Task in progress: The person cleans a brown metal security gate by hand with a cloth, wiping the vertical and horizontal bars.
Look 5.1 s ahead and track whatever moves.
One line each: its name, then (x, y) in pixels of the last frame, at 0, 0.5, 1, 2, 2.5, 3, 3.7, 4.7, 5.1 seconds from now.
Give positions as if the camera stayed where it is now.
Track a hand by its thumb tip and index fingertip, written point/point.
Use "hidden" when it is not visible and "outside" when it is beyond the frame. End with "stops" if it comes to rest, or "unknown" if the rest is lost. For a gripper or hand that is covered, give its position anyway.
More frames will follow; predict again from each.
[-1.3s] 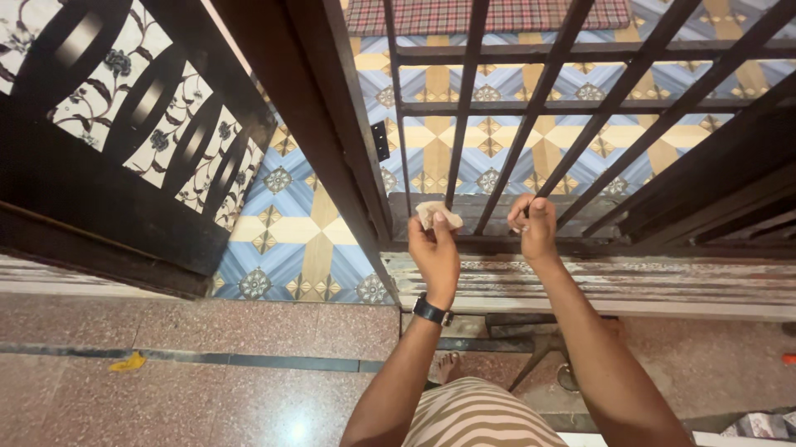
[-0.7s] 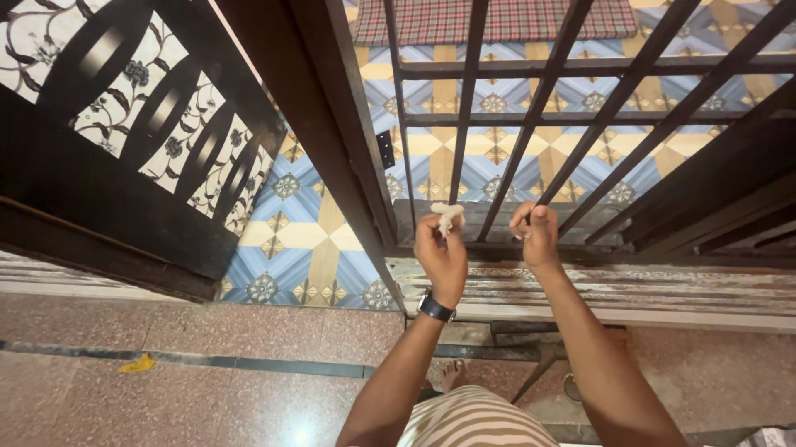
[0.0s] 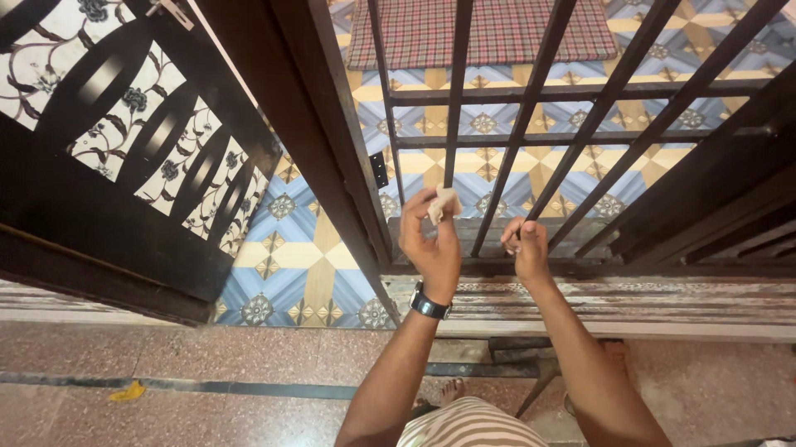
small off-white cloth: (443, 204) (439, 187) (441, 178) (449, 134) (458, 105) (467, 7) outside (456, 158) (446, 209)
left hand: (445, 207)/(438, 205) (445, 188)/(435, 181) (439, 180)/(433, 167) (439, 152)/(434, 133) (445, 132)/(440, 106) (454, 52)/(443, 22) outside (431, 179)/(441, 154) (436, 221)/(433, 203)

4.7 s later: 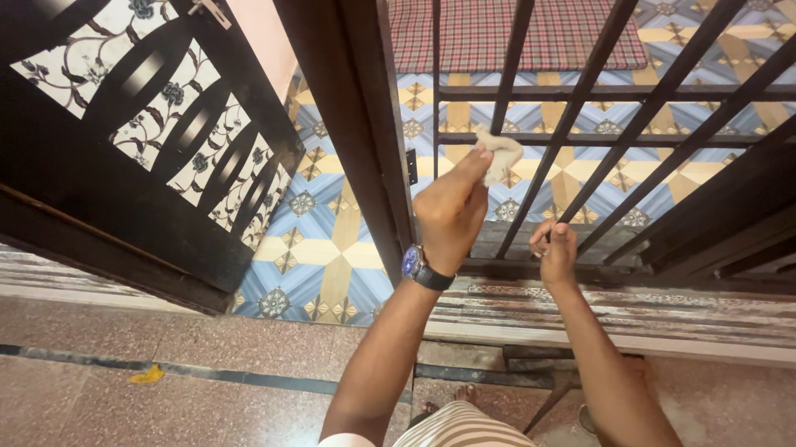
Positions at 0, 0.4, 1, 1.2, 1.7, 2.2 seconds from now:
small off-white cloth: (500, 155) (480, 208) (459, 254) (477, 288) (492, 254) (474, 251)
left hand: (472, 175)/(487, 150) (470, 219)/(468, 202) (463, 259)/(460, 255) (473, 294)/(475, 289) (446, 264)/(420, 236) (447, 230)/(453, 231)
right hand: (566, 228)/(538, 242) (566, 228)/(537, 242) (537, 243)/(550, 227) (511, 285)/(512, 266) (502, 270)/(500, 246) (470, 254)/(480, 232)

